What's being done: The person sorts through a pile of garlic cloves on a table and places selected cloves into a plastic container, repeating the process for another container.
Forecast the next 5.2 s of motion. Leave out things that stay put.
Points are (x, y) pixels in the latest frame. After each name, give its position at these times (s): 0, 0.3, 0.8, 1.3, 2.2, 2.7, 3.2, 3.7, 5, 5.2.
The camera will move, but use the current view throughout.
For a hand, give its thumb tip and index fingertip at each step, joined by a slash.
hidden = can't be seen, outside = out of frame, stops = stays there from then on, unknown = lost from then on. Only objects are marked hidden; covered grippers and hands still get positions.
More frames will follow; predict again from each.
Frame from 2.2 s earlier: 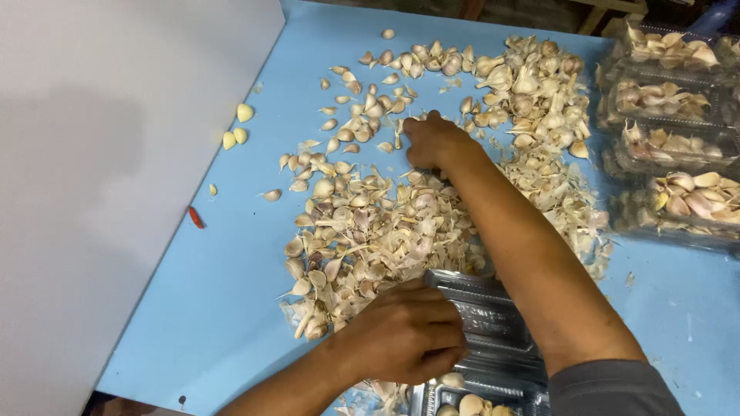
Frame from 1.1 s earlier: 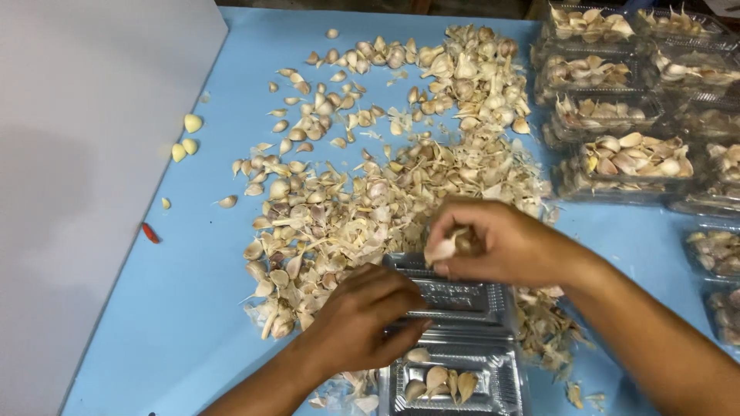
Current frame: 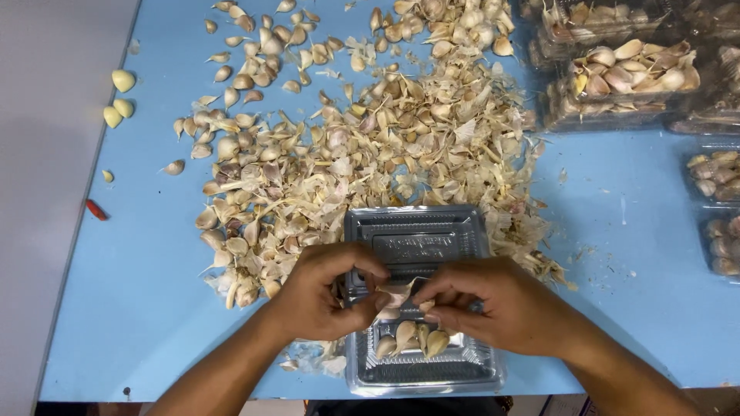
first handful of garlic cloves: (400, 296) (400, 295) (411, 297) (414, 291) (414, 289) (416, 286) (425, 301) (427, 309) (435, 326) (417, 337)
left hand: (388, 296)/(386, 278) (391, 293)/(388, 275) (397, 300)/(410, 293) (399, 295)/(405, 283) (418, 295)/(416, 280) (412, 297)/(419, 282) (424, 315)/(424, 294) (422, 330)/(425, 310) (381, 274)/(379, 274) (340, 230)/(341, 232)
right hand: (428, 319)/(417, 305) (428, 328)/(417, 320) (423, 326)/(420, 280) (424, 288)/(421, 279) (416, 296)/(424, 279) (414, 301)/(430, 278) (412, 305)/(431, 282) (419, 312)/(428, 292) (411, 330)/(432, 311) (411, 337)/(406, 320)

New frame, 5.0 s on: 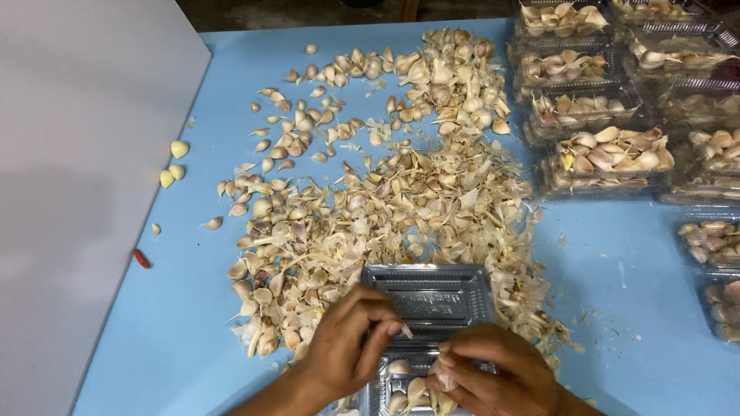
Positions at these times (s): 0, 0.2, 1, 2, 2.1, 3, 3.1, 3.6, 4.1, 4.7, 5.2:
first handful of garlic cloves: (444, 373) (429, 385) hidden hidden hidden hidden hidden hidden hidden (458, 377) (458, 377)
second handful of garlic cloves: hidden hidden (288, 145) (286, 140) (290, 134) (300, 152) (301, 152) (298, 145) (293, 146) (288, 159) (434, 316)
left hand: (396, 323)/(393, 324) (360, 283)/(361, 284) (350, 257)/(338, 234) (323, 152)/(283, 128) (322, 149)/(288, 126) (316, 155)/(306, 144) (316, 154)/(306, 144) (310, 145)/(301, 145) (309, 142)/(295, 141) (298, 124)/(297, 142) (438, 332)/(444, 321)
right hand: (422, 379)/(442, 358) (422, 386)/(418, 369) (415, 411)/(429, 403) (418, 388)/(430, 389) (422, 387)/(434, 388) (416, 384)/(420, 379) (418, 385)/(423, 382) (419, 386)/(427, 381) (422, 356)/(429, 348) (438, 331)/(441, 315) (467, 311)/(461, 306)

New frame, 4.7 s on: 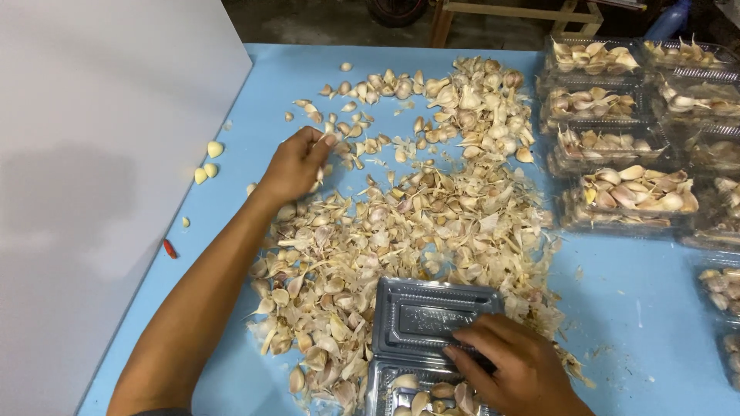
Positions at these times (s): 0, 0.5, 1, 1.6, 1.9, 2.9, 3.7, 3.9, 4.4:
second handful of garlic cloves: (317, 169) (448, 335) (452, 394) (430, 399) (431, 400) (426, 404) (415, 390) stops
left hand: (330, 137)/(327, 154) (451, 352)/(457, 341) (456, 393)/(439, 384) (423, 411)/(439, 397) (421, 411)/(417, 406) (401, 407)/(389, 410) (341, 184)/(338, 156) (330, 157)/(321, 133) (368, 142)/(351, 113)
right hand: (450, 350)/(453, 336) (480, 334)/(475, 328) (484, 328)/(483, 324) (450, 410)/(450, 395) (449, 415)/(446, 410) outside outside outside/(445, 410) (445, 399)/(454, 403)

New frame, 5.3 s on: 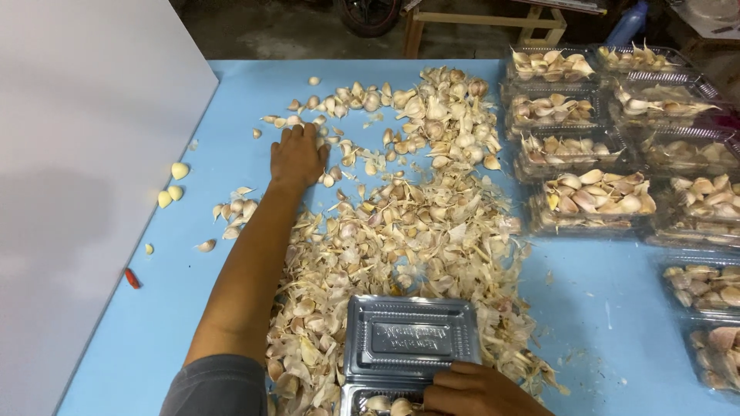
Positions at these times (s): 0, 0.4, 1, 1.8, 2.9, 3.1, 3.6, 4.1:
third handful of garlic cloves: (312, 141) (313, 142) (312, 142) (308, 146) (351, 305) (385, 343) (403, 384) outside
left hand: (325, 146)/(313, 133) (319, 144)/(305, 127) (323, 147)/(315, 134) (335, 145)/(310, 147) (399, 274)/(381, 291) (429, 357)/(404, 361) outside/(402, 387) outside/(415, 410)
right hand: (419, 412)/(424, 411) (417, 415)/outside (419, 415)/outside outside (423, 384)/(423, 359) (419, 392)/(425, 361) (427, 410)/(410, 385) (481, 327)/(479, 328)

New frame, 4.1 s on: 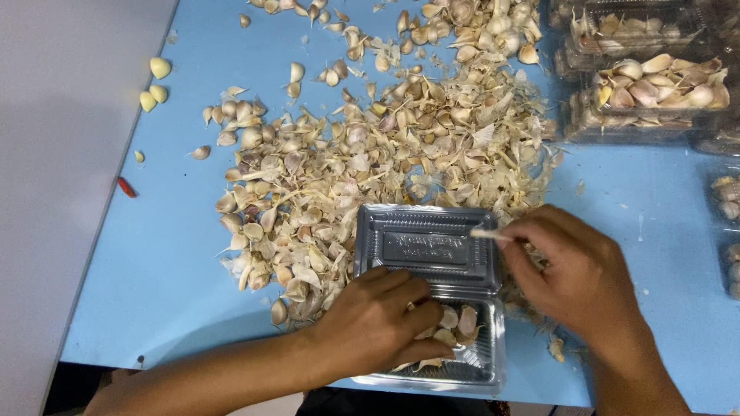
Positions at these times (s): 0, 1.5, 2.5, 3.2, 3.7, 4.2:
third handful of garlic cloves: (439, 326) (406, 323) (396, 333) (432, 330) (430, 333) (440, 337)
left hand: (456, 355)/(428, 318) (393, 323)/(391, 323) (404, 345)/(388, 324) (412, 360)/(408, 347) (400, 348)/(405, 343) (406, 374)/(415, 365)
right hand: (504, 238)/(502, 239) (418, 351)/(420, 332) (404, 338)/(403, 331) (481, 226)/(490, 196) (456, 372)/(443, 343) (468, 385)/(457, 359)

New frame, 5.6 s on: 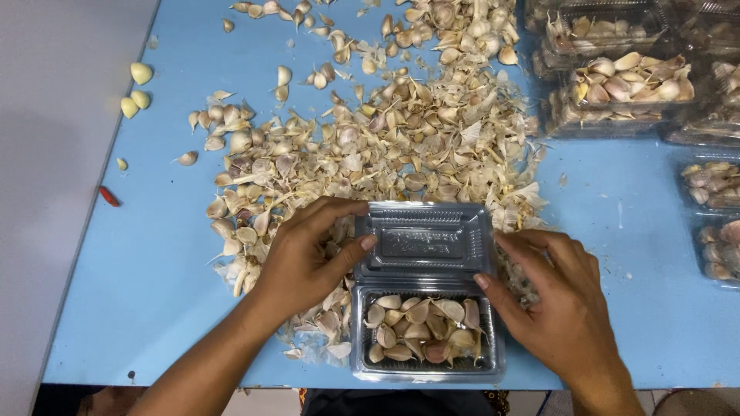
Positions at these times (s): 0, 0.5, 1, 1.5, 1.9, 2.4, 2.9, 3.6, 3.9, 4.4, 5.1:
clear plastic clamshell container: (424, 287) (427, 284) (427, 283) (428, 289) (425, 290) (430, 250) (434, 228) (440, 212) (521, 233) outside outside
third handful of garlic cloves: (425, 324) (425, 324) (425, 324) (425, 324) (423, 331) (427, 290) (428, 271) (441, 245) (529, 268) outside outside
left hand: (371, 241)/(367, 207) (384, 248)/(380, 204) (388, 253)/(385, 202) (373, 258)/(368, 245) (365, 255)/(355, 271) (363, 254)/(363, 231) (353, 265)/(368, 237) (367, 262)/(381, 209) (446, 309)/(460, 226) (701, 191)/(672, 148) outside
right hand: (483, 281)/(497, 235) (450, 235)/(447, 199) (457, 226)/(451, 205) (481, 262)/(479, 243) (495, 291)/(477, 288) (500, 226)/(490, 245) (519, 201)/(517, 224) (512, 232)/(484, 204) (603, 255)/(566, 221) outside outside

